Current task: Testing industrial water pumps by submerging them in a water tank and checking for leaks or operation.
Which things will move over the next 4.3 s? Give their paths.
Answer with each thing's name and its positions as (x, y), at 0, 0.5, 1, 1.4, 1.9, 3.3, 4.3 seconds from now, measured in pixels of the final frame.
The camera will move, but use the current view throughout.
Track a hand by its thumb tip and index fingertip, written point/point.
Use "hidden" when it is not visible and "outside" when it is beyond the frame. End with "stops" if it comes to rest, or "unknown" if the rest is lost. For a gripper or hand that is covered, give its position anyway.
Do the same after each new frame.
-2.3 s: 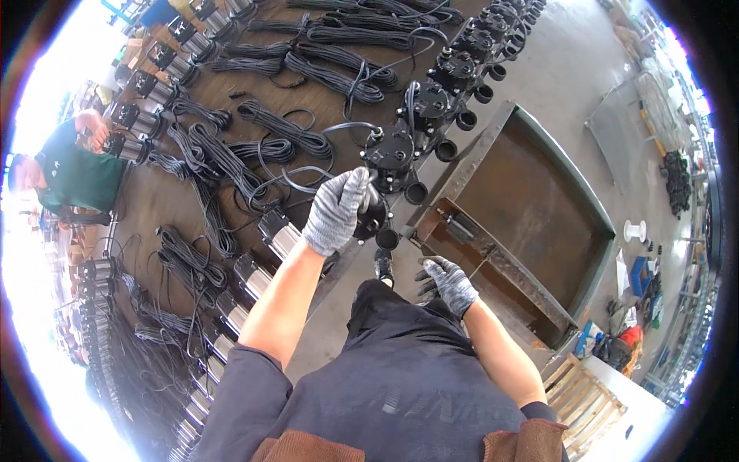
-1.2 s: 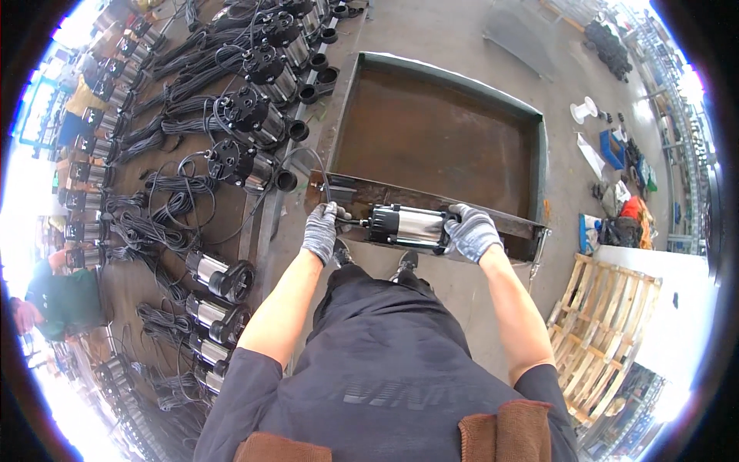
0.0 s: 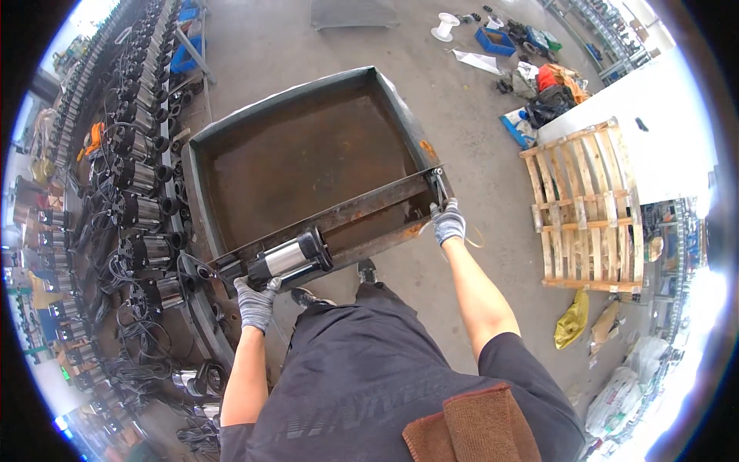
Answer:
metal tube adapter with brass tip: hidden (353, 235) (340, 243) stops
right hand: (434, 203)/(445, 203) (365, 234)/(365, 227) (345, 242)/(343, 234) (345, 224)/(341, 228) (337, 217)/(350, 241) (350, 235)/(346, 231) (342, 230)/(345, 233)

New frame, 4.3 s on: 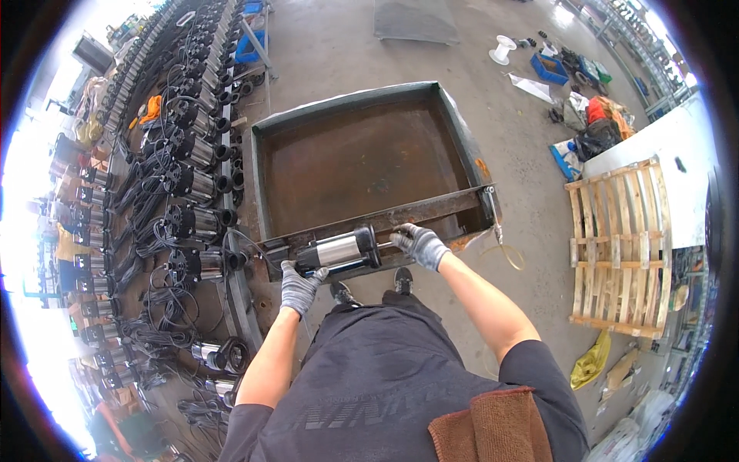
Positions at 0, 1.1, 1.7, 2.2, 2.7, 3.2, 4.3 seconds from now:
air inflator nozzle with hose: (493, 209) (493, 209) (493, 209) (493, 212) (432, 259) (423, 259) (491, 201)
right hand: (393, 234)/(394, 237) (396, 237)/(399, 239) (454, 212)/(457, 212) (485, 188)/(495, 189) (418, 231)/(419, 231) (415, 228)/(411, 235) (487, 193)/(489, 201)

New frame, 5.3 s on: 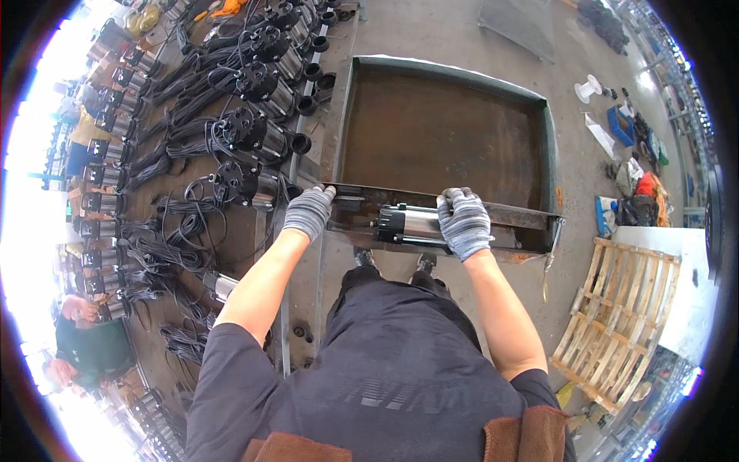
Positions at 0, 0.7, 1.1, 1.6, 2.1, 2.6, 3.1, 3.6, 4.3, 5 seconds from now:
metal tube adapter: (349, 199) (348, 201) (355, 215) stops
left hand: (327, 201)/(330, 187) (338, 198)/(335, 195) (339, 203)/(342, 207) (341, 201)/(349, 212) (352, 225)/(353, 212) (352, 218)/(357, 206) (353, 219)/(354, 212) (346, 210)/(356, 204) (344, 217)/(348, 205) (346, 216)/(342, 212)

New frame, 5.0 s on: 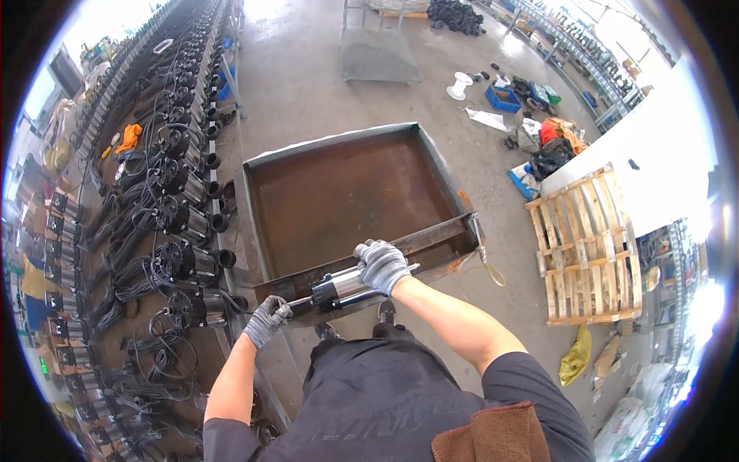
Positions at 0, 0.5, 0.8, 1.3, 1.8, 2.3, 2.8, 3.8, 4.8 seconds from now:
air inflator nozzle with hose: (478, 232) (478, 232) (478, 232) (478, 232) (478, 232) (472, 230) (330, 292) (273, 329) (275, 330)
left hand: (290, 306)/(285, 304) (285, 300)/(281, 306) (284, 301)/(284, 317) (289, 313)/(284, 301) (284, 316)/(272, 297) (294, 320)/(283, 304) (307, 280)/(303, 270) (275, 307)/(274, 313) (277, 307)/(277, 313)
right hand: (363, 261)/(362, 254) (363, 262)/(360, 255) (363, 262)/(359, 255) (362, 263)/(360, 257) (400, 238)/(398, 234) (463, 241)/(462, 249) (339, 312)/(336, 303) (367, 264)/(369, 263) (370, 264)/(365, 261)

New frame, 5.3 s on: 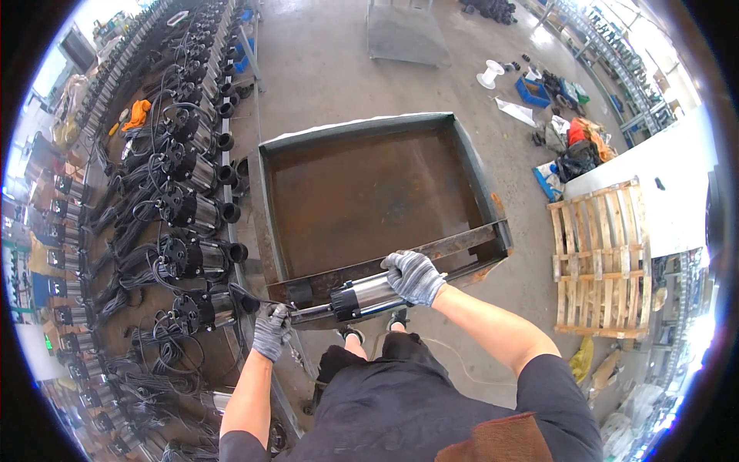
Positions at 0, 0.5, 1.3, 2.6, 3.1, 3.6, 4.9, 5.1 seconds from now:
steel and black water pump with cable: (372, 292) (387, 290) (387, 290) (389, 220) (369, 222) stops
metal tube adapter: (311, 311) (311, 311) (311, 311) (339, 231) (321, 236) stops
air inflator nozzle with hose: (285, 330) (396, 307) (507, 237) hidden (508, 233) stops
left hand: (284, 304)/(286, 310) (352, 268)/(361, 263) (270, 326)/(268, 314) (301, 259)/(297, 262) (305, 256)/(303, 258) (301, 256)/(297, 259) (292, 254)/(289, 256) (292, 254)/(289, 256)
right hand: (393, 269)/(387, 263) (397, 315)/(389, 300) (502, 256)/(506, 254) (406, 207)/(409, 202) (389, 211)/(387, 200) (420, 199)/(423, 191) (456, 201)/(461, 204) (455, 201)/(460, 204)

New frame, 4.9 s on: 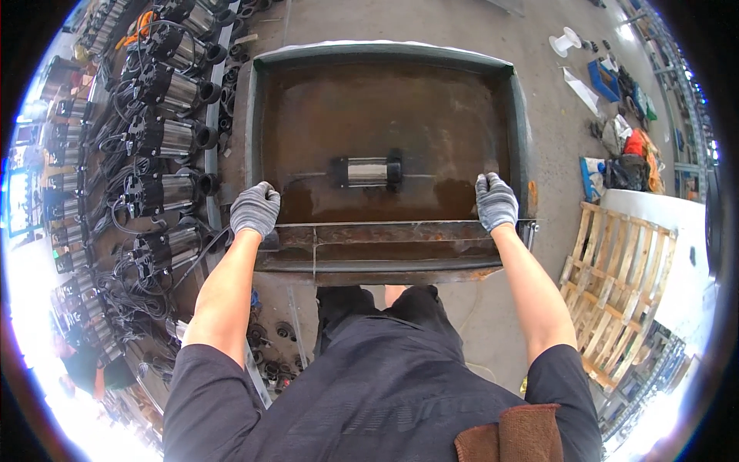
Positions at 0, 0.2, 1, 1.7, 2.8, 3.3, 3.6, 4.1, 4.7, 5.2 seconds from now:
steel and black water pump with cable: (366, 172) (364, 172) (365, 173) (365, 174) (379, 171) (363, 172) (361, 173) (360, 178) (356, 171) (320, 221)
metal tube adapter with brass tip: (418, 176) (418, 176) (418, 176) (418, 176) (423, 178) (412, 181) (409, 184) (407, 188) (422, 196) (404, 250)
metal tube adapter: (307, 174) (307, 174) (307, 174) (307, 174) hidden hidden hidden hidden hidden (243, 238)
left hand: (272, 191)/(270, 191) (272, 191)/(269, 191) (272, 191)/(269, 191) (272, 191)/(269, 191) (383, 165)/(381, 164) (364, 173)/(355, 166) (356, 176)/(349, 167) (353, 178)/(348, 170) (350, 182)/(335, 182) (377, 262)/(357, 264)

